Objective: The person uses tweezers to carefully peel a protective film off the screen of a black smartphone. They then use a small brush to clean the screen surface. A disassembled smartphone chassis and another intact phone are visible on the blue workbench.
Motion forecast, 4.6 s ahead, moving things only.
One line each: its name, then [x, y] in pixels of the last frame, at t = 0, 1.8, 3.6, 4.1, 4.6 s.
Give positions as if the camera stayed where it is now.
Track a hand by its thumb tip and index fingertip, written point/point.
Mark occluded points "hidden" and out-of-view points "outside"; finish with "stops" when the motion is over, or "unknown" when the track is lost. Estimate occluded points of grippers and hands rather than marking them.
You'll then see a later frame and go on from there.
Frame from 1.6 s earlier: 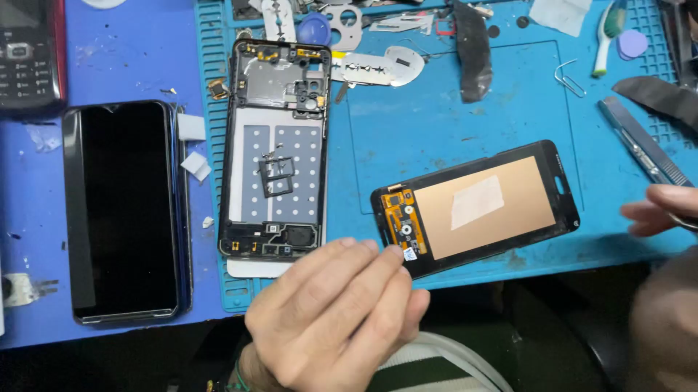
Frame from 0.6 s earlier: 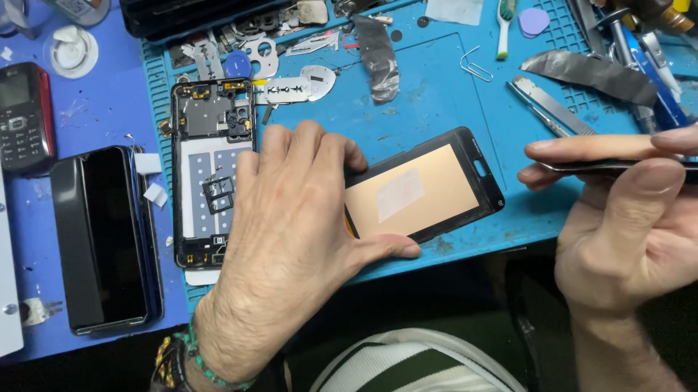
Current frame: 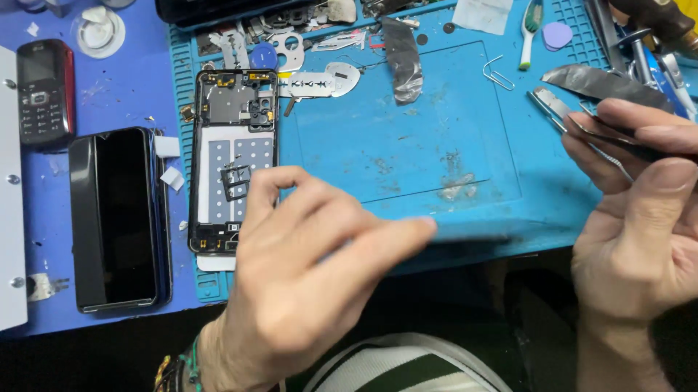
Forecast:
cracked black phone display panel: [447, 242] [387, 220] stops
curved metal tweezers: [649, 144] [572, 167] [547, 168] [541, 178] [536, 188]
left hand: [417, 242]/[425, 224] [331, 275]/[325, 281] [416, 307]/[389, 190] [399, 260]/[373, 181] [407, 244]/[380, 180]
right hand: [677, 166]/[651, 129] [609, 204]/[574, 144] [566, 206]/[553, 161] unknown

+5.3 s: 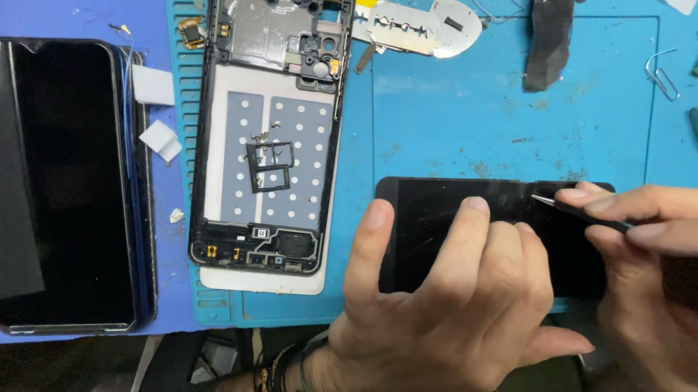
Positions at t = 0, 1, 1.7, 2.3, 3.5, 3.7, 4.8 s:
cracked black phone display panel: [496, 234] [496, 233] [493, 236] [577, 267] [585, 273] stops
curved metal tweezers: [627, 226] [629, 216] outside outside outside stops
left hand: [602, 325]/[525, 226] [591, 325]/[530, 235] [557, 303]/[532, 187] [551, 262]/[638, 187] [569, 225]/[633, 199] [571, 225]/[636, 200] [585, 231]/[633, 204]
right hand: [614, 230]/[653, 230] [599, 216]/[638, 227] [678, 207]/outside outside/[674, 158] outside/[660, 156] outside/[658, 160] outside/[654, 162]

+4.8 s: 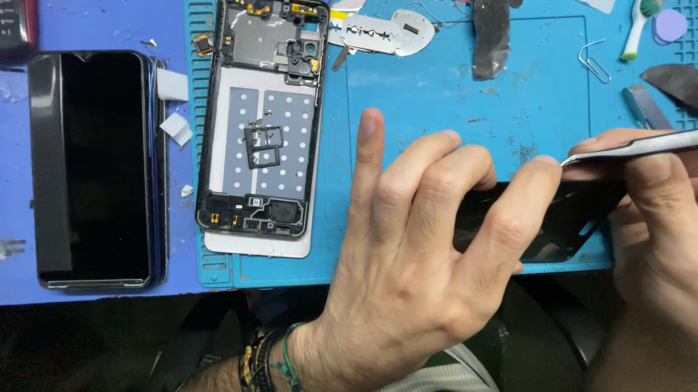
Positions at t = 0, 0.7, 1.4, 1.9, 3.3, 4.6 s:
cracked black phone display panel: [526, 222] [525, 226] [506, 222] [483, 219] [528, 235] [520, 220]
curved metal tweezers: [657, 145] [655, 146] [664, 135] [663, 138] outside outside
left hand: [525, 191]/[544, 156] [520, 200]/[538, 164] [510, 243]/[527, 164] [513, 268]/[503, 173] [465, 245]/[523, 176] [513, 209]/[505, 100]
right hand: [650, 151]/[600, 141] [652, 161]/[679, 107] [654, 155]/[615, 131] [690, 156]/[626, 129] outside [682, 167]/outside

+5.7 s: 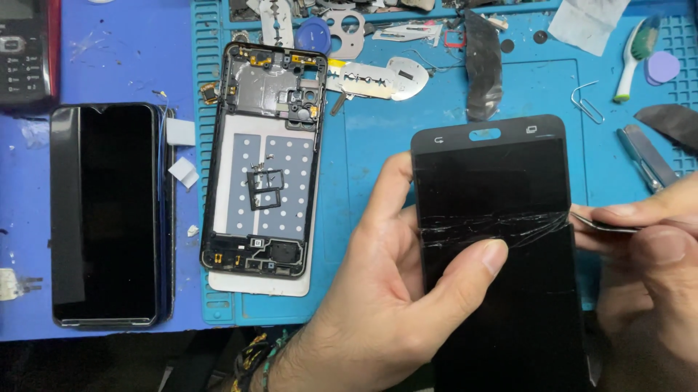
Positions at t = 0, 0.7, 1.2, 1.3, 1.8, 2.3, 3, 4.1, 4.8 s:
curved metal tweezers: [649, 231] [644, 228] [643, 226] [643, 220] [669, 213] [666, 201] [663, 209] [674, 198] [664, 210]
left hand: [487, 264]/[478, 172] [489, 269]/[481, 178] [491, 271]/[479, 175] [494, 274]/[482, 178] [482, 257]/[463, 156] [484, 262]/[475, 167] [489, 262]/[481, 167] [475, 240]/[472, 157] [485, 253]/[484, 163]
right hand: [671, 224]/[628, 212] [661, 224]/[621, 212] [655, 216]/[628, 209] [663, 214]/[621, 207] [690, 206]/[638, 189] [653, 199]/[634, 178] [636, 208]/[648, 175] [642, 198]/[628, 190] [645, 207]/[622, 193]

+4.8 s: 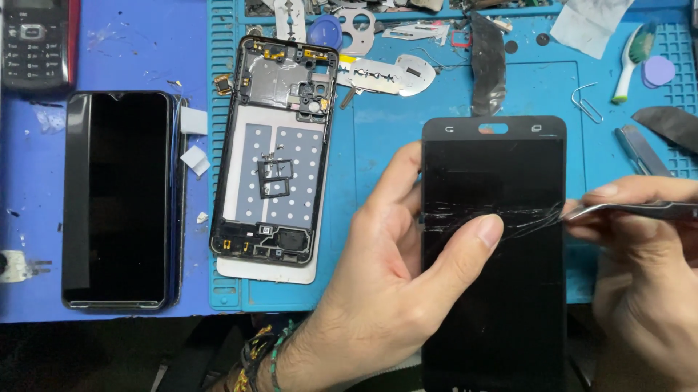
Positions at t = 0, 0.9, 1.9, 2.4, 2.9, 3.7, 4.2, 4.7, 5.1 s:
curved metal tweezers: [658, 210] [654, 211] [659, 217] [654, 209] [653, 214] [651, 225] [666, 209] [651, 221] [657, 216]
left hand: [490, 239]/[492, 155] [477, 231]/[485, 152] [479, 226]/[478, 156] [479, 230]/[478, 158] [483, 239]/[473, 153] [482, 241]/[475, 155] [481, 241]/[474, 150] [481, 242]/[474, 153] [484, 241]/[474, 159]
right hand: [639, 207]/[618, 194] [623, 210]/[651, 189] [636, 209]/[617, 203] [629, 208]/[617, 189] [627, 212]/[616, 196] [617, 223]/[601, 212] [655, 220]/[611, 194] [622, 221]/[607, 201] [689, 222]/[662, 192]

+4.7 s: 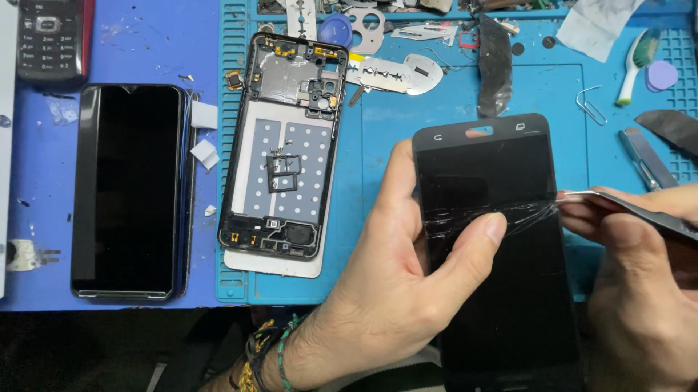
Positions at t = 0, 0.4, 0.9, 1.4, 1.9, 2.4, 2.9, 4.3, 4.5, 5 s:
right hand: [628, 219]/[612, 199] [694, 221]/[667, 191] [650, 211]/[641, 198] [644, 214]/[638, 202] [639, 218]/[672, 201] [642, 220]/[672, 208] [634, 208]/[658, 199] [645, 225]/[682, 209] [643, 227]/[679, 209] [636, 220]/[678, 209]

